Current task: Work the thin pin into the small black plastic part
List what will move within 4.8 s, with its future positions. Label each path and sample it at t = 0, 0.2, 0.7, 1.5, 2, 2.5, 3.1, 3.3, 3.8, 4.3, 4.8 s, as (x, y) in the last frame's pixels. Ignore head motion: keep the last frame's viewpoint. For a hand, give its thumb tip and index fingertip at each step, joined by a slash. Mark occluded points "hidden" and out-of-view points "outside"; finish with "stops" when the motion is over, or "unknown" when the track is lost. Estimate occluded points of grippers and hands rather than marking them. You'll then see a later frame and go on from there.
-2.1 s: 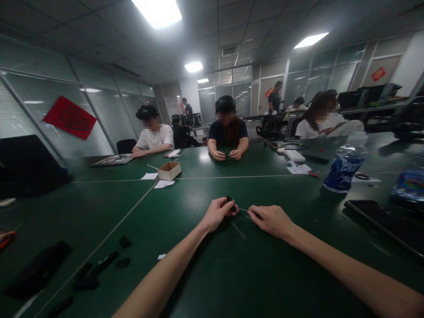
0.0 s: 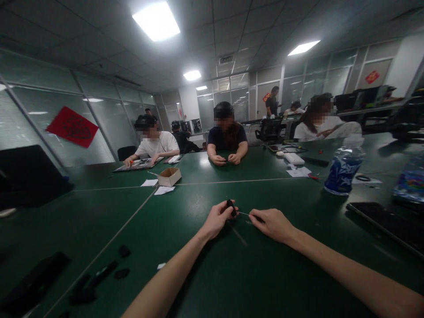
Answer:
thin metal pin with black handle: (250, 216) (249, 216) (249, 216) (248, 217) (248, 216) (249, 216) (249, 215) (250, 215) (255, 203) (249, 215) (250, 216)
left hand: (234, 207)/(235, 201) (235, 207)/(236, 201) (235, 207)/(236, 206) (234, 208)/(235, 207) (234, 208)/(235, 205) (235, 209)/(236, 203) (234, 208)/(235, 205) (233, 207)/(235, 205) (238, 211)/(239, 209) (232, 206)/(234, 200) (236, 208)/(238, 205)
right hand: (251, 217)/(250, 221) (251, 217)/(250, 221) (251, 217)/(251, 219) (250, 218)/(249, 222) (250, 218)/(249, 222) (250, 218)/(250, 220) (250, 217)/(250, 218) (250, 216)/(250, 218) (254, 207)/(252, 209) (250, 217)/(249, 219) (250, 217)/(250, 220)

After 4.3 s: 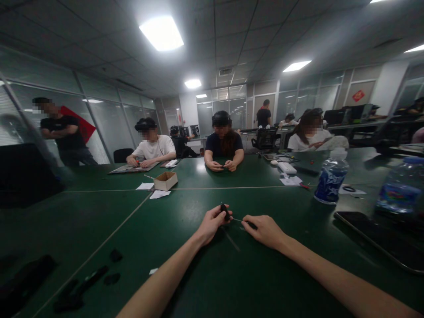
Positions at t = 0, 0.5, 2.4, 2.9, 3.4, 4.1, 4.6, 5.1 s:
thin metal pin with black handle: (243, 222) (244, 222) (310, 204) (241, 214) (240, 221) stops
right hand: (244, 224)/(243, 226) (244, 223)/(244, 226) (275, 208)/(276, 247) (247, 220)/(240, 217) (243, 224)/(238, 222) (243, 228)/(237, 224) stops

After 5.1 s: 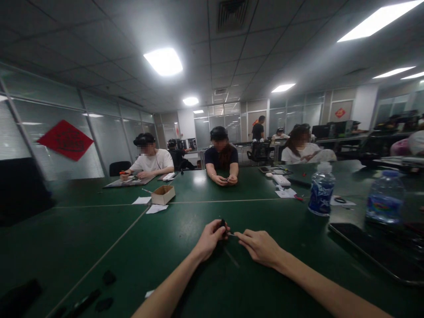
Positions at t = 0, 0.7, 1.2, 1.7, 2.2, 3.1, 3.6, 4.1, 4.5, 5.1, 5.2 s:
thin metal pin with black handle: (238, 236) (239, 237) (239, 236) (240, 236) (246, 216) (239, 235) stops
left hand: (227, 227)/(228, 225) (228, 227)/(229, 226) (229, 228)/(230, 226) (226, 226)/(227, 225) (233, 232)/(233, 232) (225, 225)/(227, 222) stops
right hand: (242, 242)/(234, 235) (243, 242)/(236, 236) (243, 241)/(236, 236) (243, 241)/(236, 236) (248, 223)/(242, 218) (241, 238)/(237, 238) (240, 237)/(236, 235) (240, 236)/(236, 236) stops

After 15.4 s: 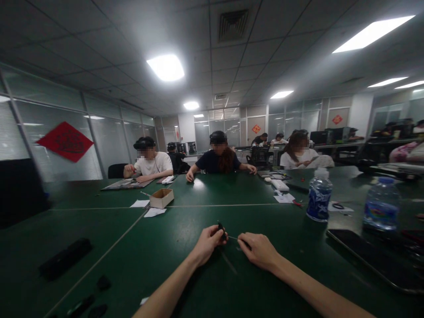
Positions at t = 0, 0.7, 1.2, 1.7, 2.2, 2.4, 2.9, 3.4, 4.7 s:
left hand: (225, 230)/(227, 232) (224, 231)/(226, 230) (224, 231)/(226, 229) (225, 232)/(225, 226) (226, 232)/(227, 231) (226, 232)/(228, 232) (225, 230)/(226, 231) (222, 228)/(223, 224) (222, 228)/(223, 227)

